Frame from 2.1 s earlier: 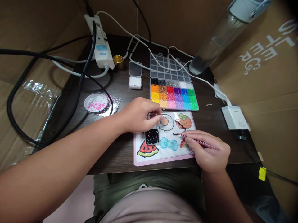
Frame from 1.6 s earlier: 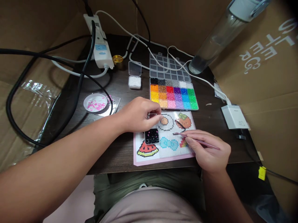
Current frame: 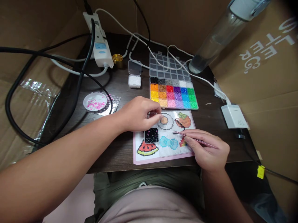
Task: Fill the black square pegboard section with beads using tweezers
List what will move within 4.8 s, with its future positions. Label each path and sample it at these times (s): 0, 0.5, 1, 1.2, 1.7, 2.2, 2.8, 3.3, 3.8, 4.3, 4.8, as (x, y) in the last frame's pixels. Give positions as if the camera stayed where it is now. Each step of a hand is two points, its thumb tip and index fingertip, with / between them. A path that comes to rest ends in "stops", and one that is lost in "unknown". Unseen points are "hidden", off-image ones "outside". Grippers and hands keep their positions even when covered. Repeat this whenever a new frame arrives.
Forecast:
pink metal tweezers: (198, 141) (199, 141) (204, 146) (203, 151) (178, 155) (174, 154) (172, 152) (173, 152) (173, 153) (172, 152) (174, 153)
right hand: (185, 137)/(184, 137) (185, 137)/(184, 138) (189, 140)/(192, 136) (187, 144)/(191, 140) (168, 151)/(165, 149) (165, 152)/(161, 151) (163, 152)/(158, 151) (163, 151)/(158, 151) (163, 151)/(157, 150) (162, 151)/(156, 151) (165, 151)/(160, 151)

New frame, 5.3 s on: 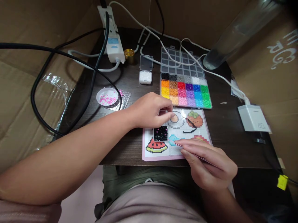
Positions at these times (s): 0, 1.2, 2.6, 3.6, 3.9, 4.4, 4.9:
pink metal tweezers: (198, 157) (209, 142) (217, 146) (190, 152) (186, 150) (186, 150) (200, 154)
right hand: (184, 151)/(184, 148) (196, 138)/(195, 136) (198, 139)/(202, 136) (178, 148)/(175, 147) (176, 148)/(172, 147) (175, 147)/(171, 147) (186, 148)/(185, 146)

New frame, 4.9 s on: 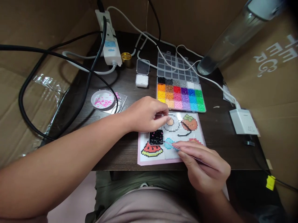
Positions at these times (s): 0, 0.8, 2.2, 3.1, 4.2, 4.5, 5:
pink metal tweezers: (195, 158) (206, 149) (202, 148) (190, 164) (180, 157) (206, 151) (204, 147)
right hand: (181, 152)/(180, 150) (192, 142)/(193, 141) (189, 142)/(188, 141) (177, 158)/(174, 154) (169, 154)/(166, 153) (189, 146)/(189, 143) (191, 142)/(191, 139)

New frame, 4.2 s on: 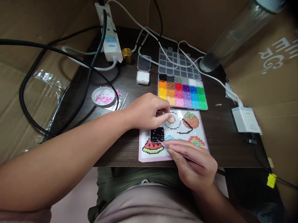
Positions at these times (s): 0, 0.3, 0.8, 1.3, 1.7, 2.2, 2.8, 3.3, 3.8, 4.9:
pink metal tweezers: (182, 154) (207, 148) (206, 145) stops
right hand: (171, 151)/(167, 150) (190, 143)/(191, 140) (193, 139)/(192, 137) (192, 139)/(191, 137) (191, 139)/(190, 137) (192, 139)/(190, 138) (191, 140)/(189, 138) stops

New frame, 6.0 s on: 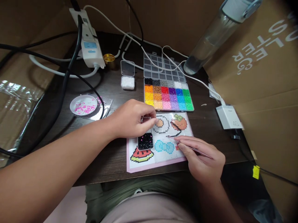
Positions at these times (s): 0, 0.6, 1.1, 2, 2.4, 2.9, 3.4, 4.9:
pink metal tweezers: (192, 148) (194, 149) (191, 148) (191, 147) (192, 148) (192, 148) (195, 149) (202, 159)
right hand: (180, 144)/(178, 143) (181, 145)/(179, 144) (179, 144)/(177, 143) (179, 144)/(177, 143) (180, 144)/(178, 143) (180, 144)/(178, 144) (182, 146)/(181, 144) (185, 150)/(189, 146)

